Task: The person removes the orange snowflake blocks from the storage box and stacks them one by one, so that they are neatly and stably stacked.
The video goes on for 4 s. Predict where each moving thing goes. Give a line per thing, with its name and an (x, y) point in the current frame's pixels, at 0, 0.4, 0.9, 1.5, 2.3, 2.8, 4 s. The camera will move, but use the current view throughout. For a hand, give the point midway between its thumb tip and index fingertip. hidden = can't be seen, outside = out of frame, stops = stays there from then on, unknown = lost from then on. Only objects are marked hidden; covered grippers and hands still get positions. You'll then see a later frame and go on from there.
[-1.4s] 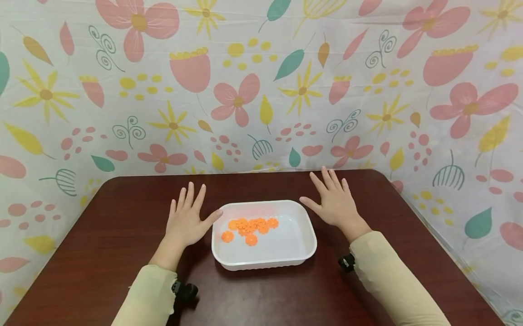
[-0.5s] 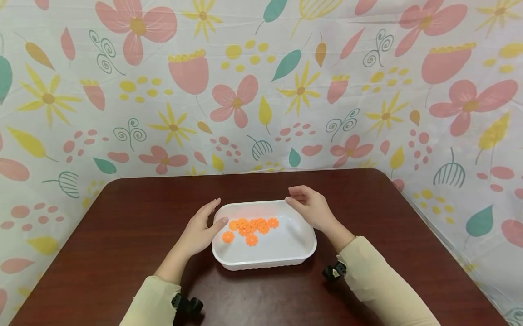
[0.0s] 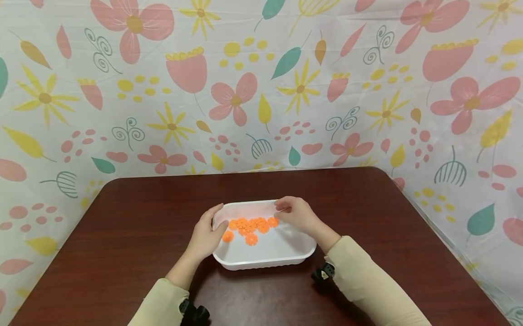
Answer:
white plastic storage box: (264, 234) (264, 231) (263, 224) stops
orange snowflake block: (273, 222) (273, 222) (272, 215) (268, 212) (268, 209) (270, 204) (291, 197)
left hand: (233, 212) (234, 209) (229, 204) (224, 204) stops
right hand: (283, 210) (284, 217) (281, 216) (278, 215) (278, 208) (280, 202) (303, 194)

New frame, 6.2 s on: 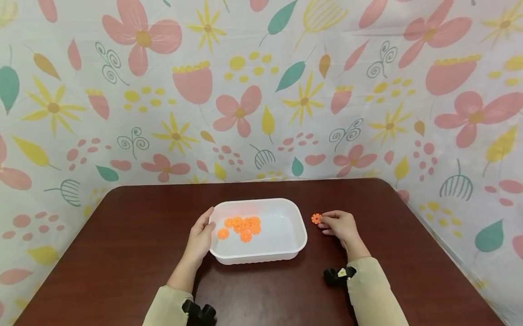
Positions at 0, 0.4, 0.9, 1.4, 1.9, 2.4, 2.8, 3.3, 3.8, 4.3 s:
right hand: (330, 216) (333, 216) (335, 208) (327, 206) (316, 199) (301, 197) (287, 202) (271, 209) (266, 219) (266, 227)

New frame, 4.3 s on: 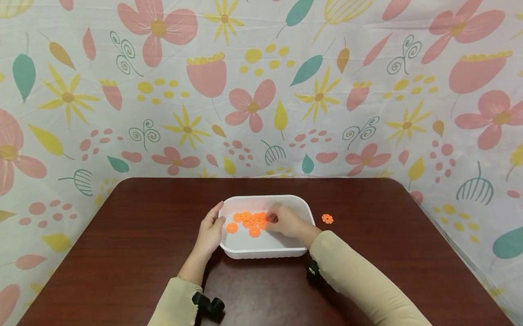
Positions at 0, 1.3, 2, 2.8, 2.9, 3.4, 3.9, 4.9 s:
orange snowflake block: (265, 223) (266, 223) (268, 215) (279, 206) (281, 204) (292, 197) (302, 196) (318, 205)
right hand: (275, 225) (277, 220) (279, 213) (290, 205) (292, 203) (304, 195) (315, 195) (331, 203)

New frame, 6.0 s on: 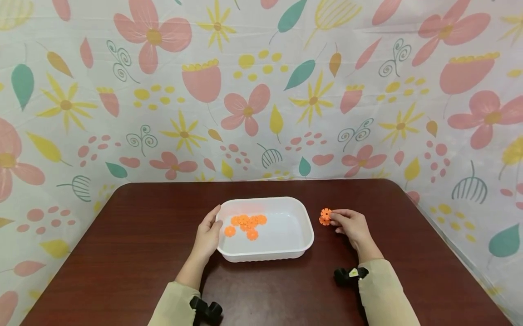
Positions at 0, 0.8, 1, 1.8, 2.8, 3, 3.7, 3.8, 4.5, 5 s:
right hand: (339, 213) (339, 217) (339, 217) (340, 217) (326, 201) (319, 198) (290, 201) (286, 202) (269, 209) (271, 215)

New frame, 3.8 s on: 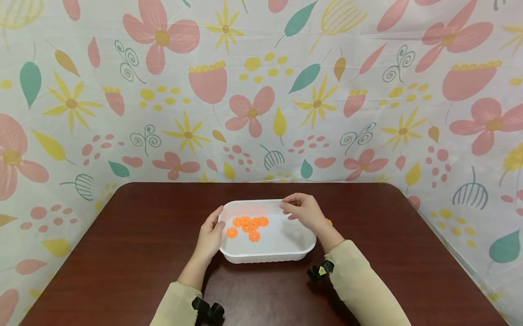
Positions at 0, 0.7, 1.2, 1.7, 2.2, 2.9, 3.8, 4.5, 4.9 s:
orange snowflake block: (263, 221) (263, 221) (263, 221) (263, 220) (263, 220) (263, 222) (265, 215) (271, 210) (277, 206)
right hand: (289, 204) (272, 210) (273, 217) (272, 222) (272, 224) (274, 220) (275, 212) (282, 209) (289, 206)

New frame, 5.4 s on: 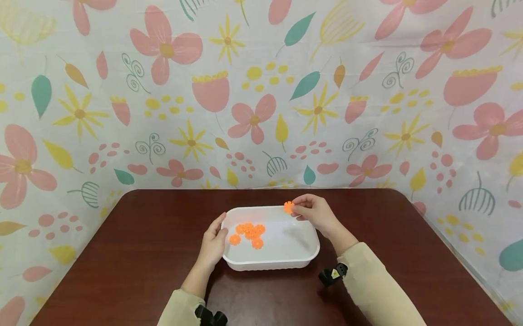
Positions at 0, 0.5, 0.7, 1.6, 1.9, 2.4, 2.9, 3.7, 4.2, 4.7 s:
orange snowflake block: (289, 207) (298, 205) (301, 205) (319, 213) (324, 214) (331, 220) (331, 224) (331, 227) stops
right hand: (301, 206) (311, 202) (314, 203) (331, 212) (336, 213) (344, 218) (345, 222) (345, 225) (344, 225) (345, 221)

